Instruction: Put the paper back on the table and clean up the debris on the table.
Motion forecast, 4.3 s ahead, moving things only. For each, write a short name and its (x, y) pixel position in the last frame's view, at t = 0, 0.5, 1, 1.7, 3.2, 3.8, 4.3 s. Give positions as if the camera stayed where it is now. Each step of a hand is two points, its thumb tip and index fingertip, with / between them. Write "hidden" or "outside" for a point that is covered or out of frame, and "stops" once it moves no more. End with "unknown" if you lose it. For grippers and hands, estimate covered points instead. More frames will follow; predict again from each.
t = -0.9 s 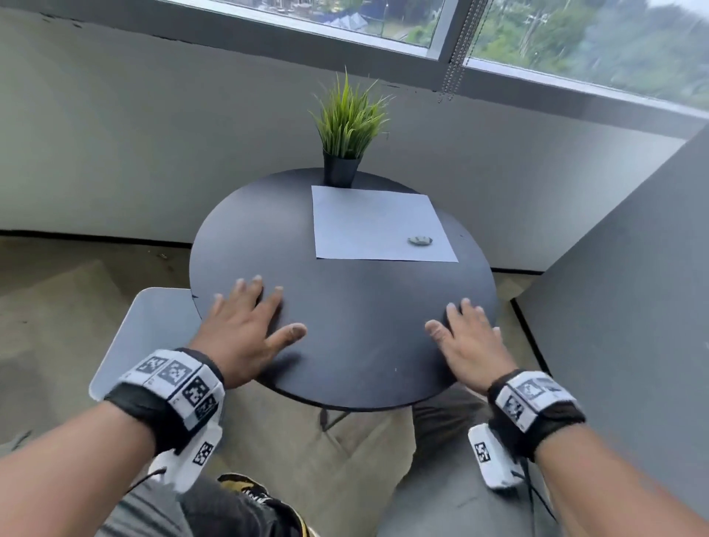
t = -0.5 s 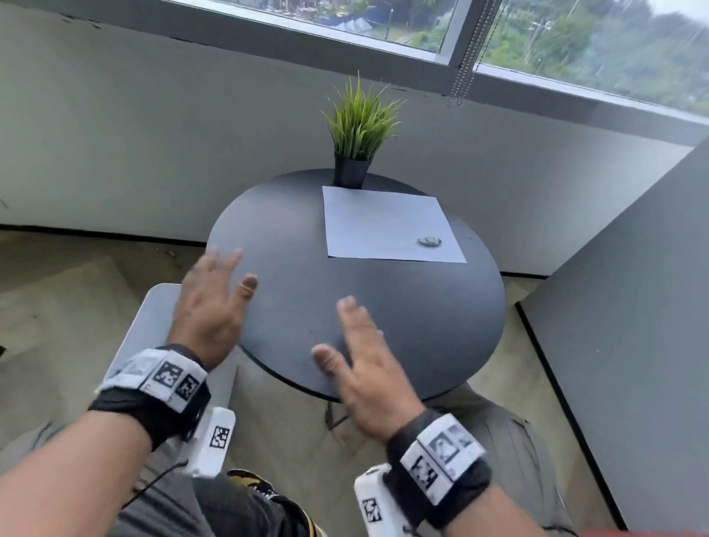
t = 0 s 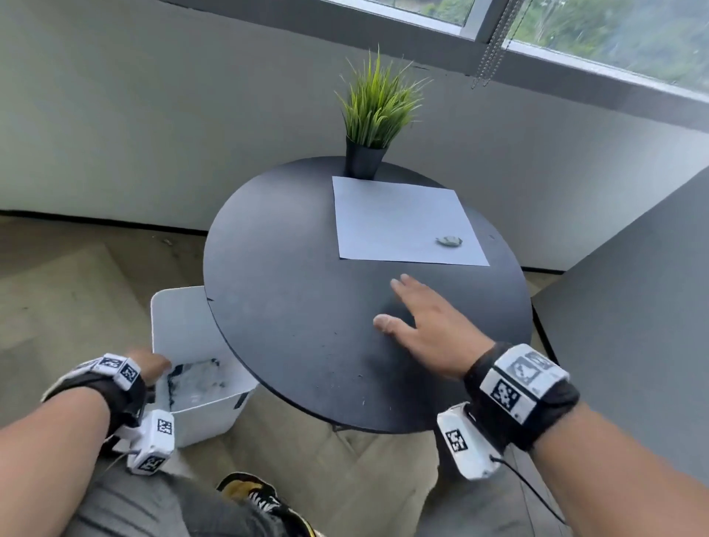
white plastic trash bin: (199, 368) (228, 405) (233, 414) (226, 417) (238, 411) (245, 418) (245, 417)
left hand: (162, 367)/(151, 375) (193, 378)/(182, 382) (199, 395)/(192, 398) (198, 417)/(198, 415) (183, 414)/(194, 414) (207, 418)/(205, 423) (197, 415)/(201, 425)
right hand: (374, 323)/(389, 286) (327, 420)/(323, 356) (257, 444)/(303, 368) (225, 429)/(251, 353) (282, 304)/(294, 292) (431, 340)/(464, 326) (401, 370)/(433, 341)

